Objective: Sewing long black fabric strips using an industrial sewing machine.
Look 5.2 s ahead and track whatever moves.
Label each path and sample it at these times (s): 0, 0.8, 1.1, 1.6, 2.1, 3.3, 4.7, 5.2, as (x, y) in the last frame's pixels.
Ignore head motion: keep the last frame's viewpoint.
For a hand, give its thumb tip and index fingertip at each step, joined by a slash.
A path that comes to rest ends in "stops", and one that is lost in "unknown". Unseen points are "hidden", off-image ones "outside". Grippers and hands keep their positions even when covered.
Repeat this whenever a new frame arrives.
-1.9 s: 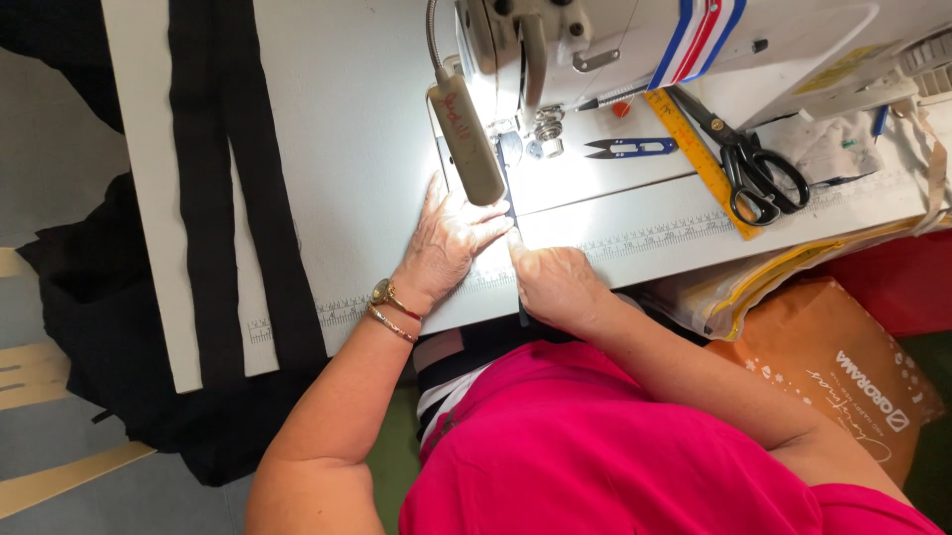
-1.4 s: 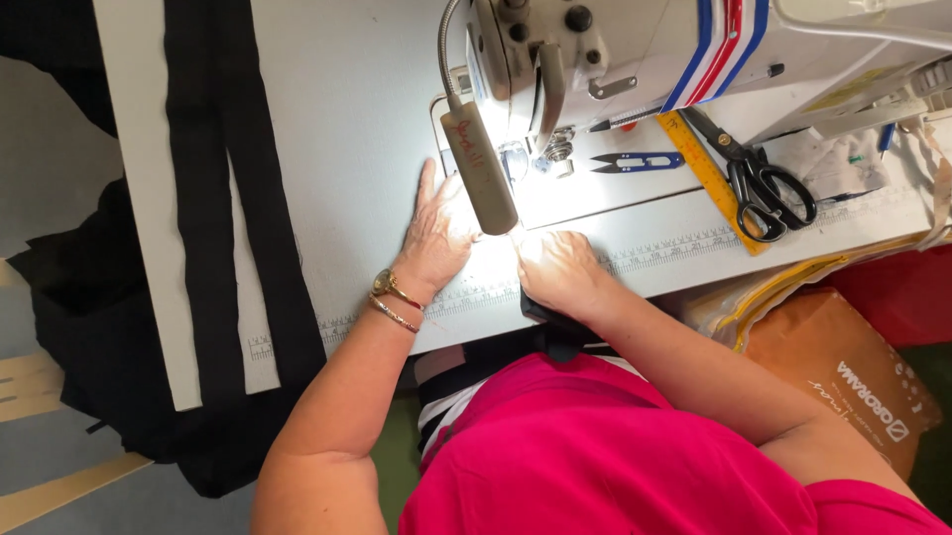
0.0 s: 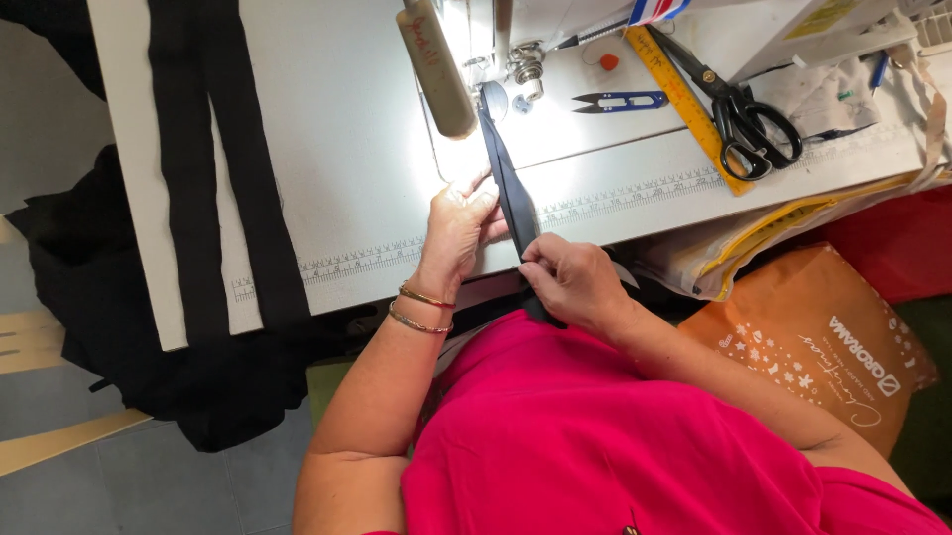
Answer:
black fabric strip: (516, 205) (523, 204) (514, 193) (507, 188) (512, 186) (502, 186) stops
left hand: (494, 190)/(487, 170) (513, 198)/(491, 170) (516, 197)/(486, 167) (513, 202)/(479, 170) (482, 161)/(491, 158) (493, 187)/(490, 189) (503, 223)/(508, 187) (495, 220)/(500, 193)
right hand: (528, 267)/(530, 263) (542, 234)/(539, 191) (533, 241)/(523, 211) (510, 185)/(512, 176) (519, 200)/(518, 167) (511, 201)/(524, 215) (518, 232)/(524, 237) (509, 231)/(522, 247)

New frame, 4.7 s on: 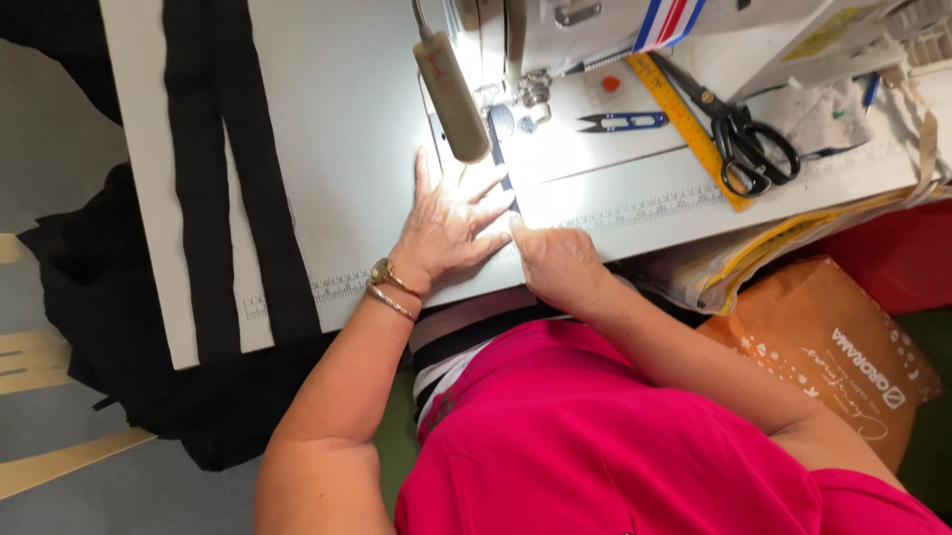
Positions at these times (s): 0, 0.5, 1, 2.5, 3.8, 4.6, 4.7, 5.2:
left hand: (508, 238)/(512, 203) (500, 235)/(505, 208) (492, 200)/(482, 189) (499, 206)/(492, 179) (524, 215)/(516, 186) (531, 233)/(509, 203) (528, 232)/(503, 201) (525, 251)/(486, 205)
right hand: (523, 247)/(529, 251) (515, 246)/(528, 261) (507, 218)/(529, 224) (538, 284)/(534, 269) (538, 261)/(539, 240) (542, 275)/(525, 246) (542, 268)/(528, 245) (521, 217)/(524, 224)

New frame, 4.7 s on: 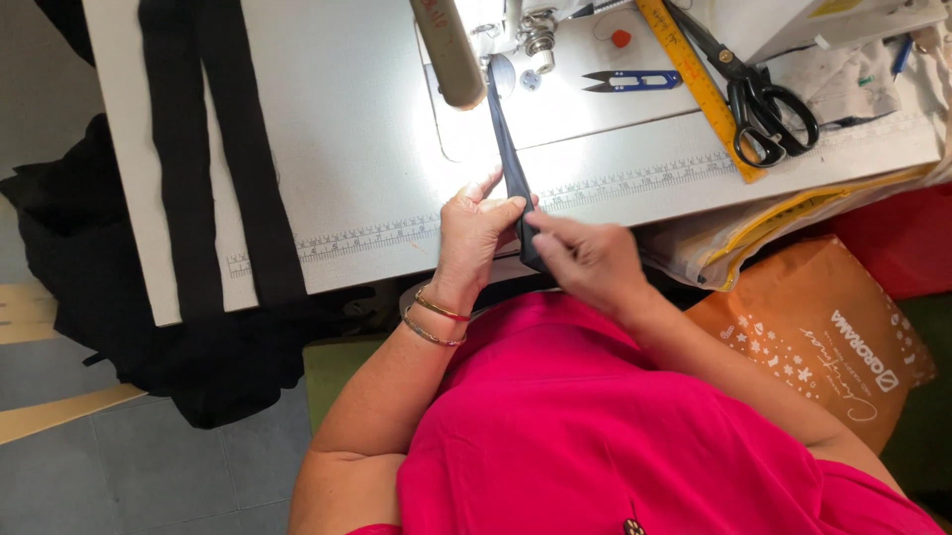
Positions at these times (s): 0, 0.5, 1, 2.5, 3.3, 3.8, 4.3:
left hand: (526, 201)/(502, 167) (523, 220)/(483, 170) (492, 142)/(497, 130) (512, 188)/(514, 181) (500, 196)/(508, 192) (501, 196)/(518, 184) (502, 201)/(519, 185)
right hand: (540, 239)/(525, 214) (520, 185)/(523, 193) (512, 197)/(517, 155) (519, 202)/(524, 156) (520, 209)/(521, 170) (518, 207)/(517, 192) (512, 205)/(516, 199)

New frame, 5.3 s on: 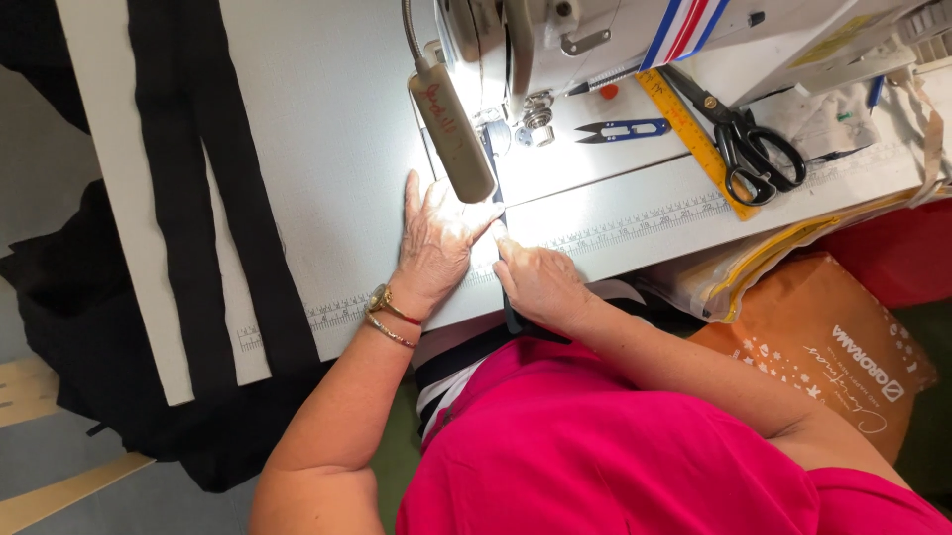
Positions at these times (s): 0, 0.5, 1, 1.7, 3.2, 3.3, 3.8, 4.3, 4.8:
black fabric strip: (501, 220) (503, 214) (505, 210) (528, 236) (527, 243) (526, 244) (522, 248) (512, 235) (512, 227)
left hand: (495, 222)/(498, 210) (473, 194)/(484, 177) (463, 186)/(472, 162) (500, 220)/(486, 195) (527, 258)/(508, 228) (534, 257)/(514, 226) (525, 264)/(490, 224) (518, 272)/(485, 220) (500, 238)/(510, 221)
right hand: (498, 264)/(503, 248) (504, 235)/(516, 245) (498, 203)/(510, 214) (556, 286)/(550, 251) (560, 303)/(551, 264) (556, 305)/(543, 270) (560, 264)/(547, 257) (518, 253)/(524, 264) (515, 253)/(517, 220)

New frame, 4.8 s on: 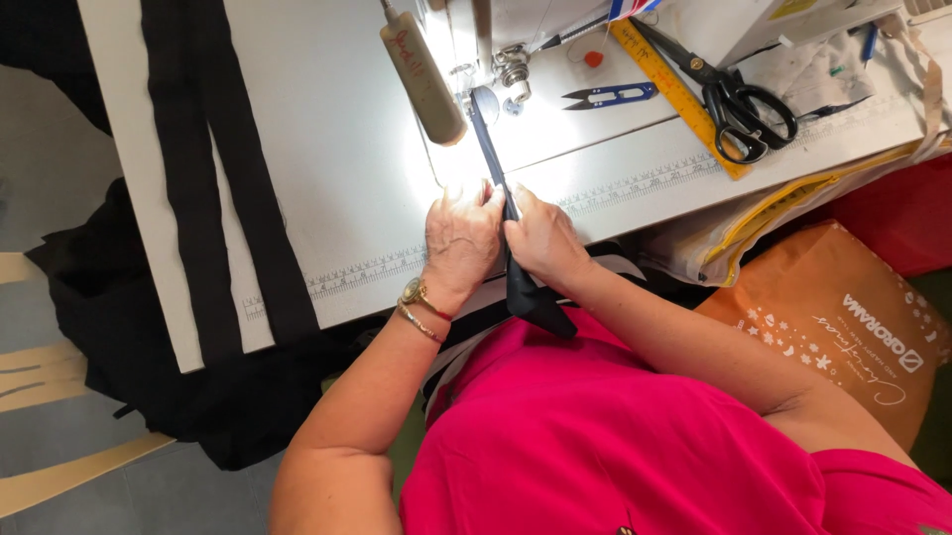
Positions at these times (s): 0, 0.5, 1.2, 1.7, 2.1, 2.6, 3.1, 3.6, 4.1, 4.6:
black fabric strip: (504, 196) (503, 204) (499, 207) (500, 203) (499, 195) (498, 195) (497, 179) (495, 187) (521, 212) (515, 219)
left hand: (492, 206)/(502, 189) (485, 147)/(489, 151) (494, 221)/(498, 212) (493, 218)/(499, 224) (483, 177)/(493, 167) (478, 189)/(491, 179) (464, 170)/(468, 134) (460, 168)/(463, 144) (500, 199)/(490, 175) (496, 217)/(492, 198)
right hand: (509, 221)/(511, 191) (506, 227)/(509, 189) (499, 227)/(504, 221) (504, 225)/(517, 230) (503, 226)/(518, 236) (500, 226)/(514, 235) (500, 199)/(521, 218) (482, 171)/(476, 165) (535, 254)/(536, 204) (534, 304)/(539, 312)

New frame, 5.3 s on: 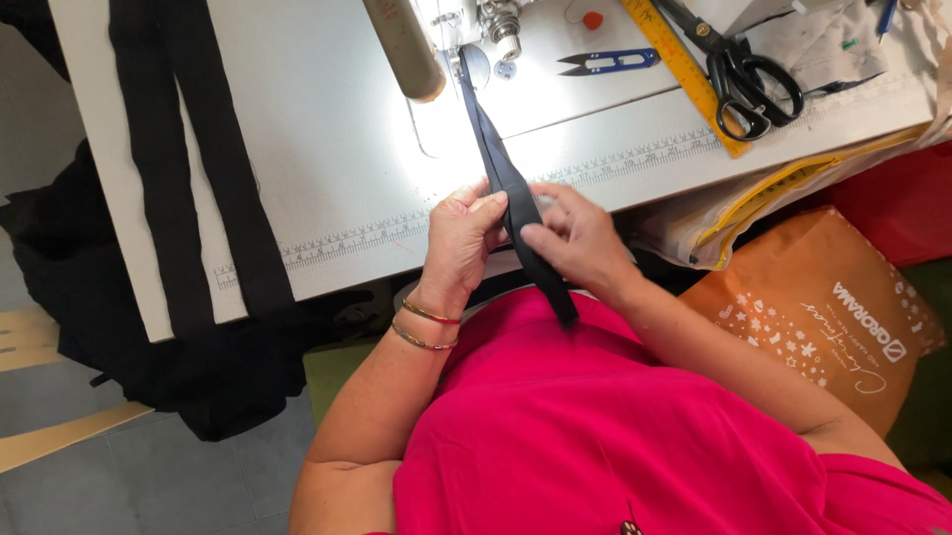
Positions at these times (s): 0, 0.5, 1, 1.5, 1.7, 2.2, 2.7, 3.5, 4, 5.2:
black fabric strip: (515, 196) (505, 197) (510, 213) (504, 201) (501, 197) (492, 199) (494, 199) (490, 189) (488, 171) (506, 182)
left hand: (503, 198)/(489, 177) (505, 199)/(491, 174) (500, 201)/(458, 161) (450, 152)/(466, 146) (473, 132)/(481, 101) (484, 187)/(485, 187) (486, 192)/(482, 197) (473, 146)/(475, 142) (470, 130)/(458, 109) (495, 163)/(469, 138)
right hand: (522, 238)/(527, 193) (523, 243)/(509, 208) (501, 185)/(496, 182) (497, 195)/(498, 157) (498, 193)/(504, 157) (496, 198)/(496, 179) (489, 198)/(505, 204) (479, 202)/(495, 206) (486, 177)/(506, 201) (496, 210)/(502, 168)

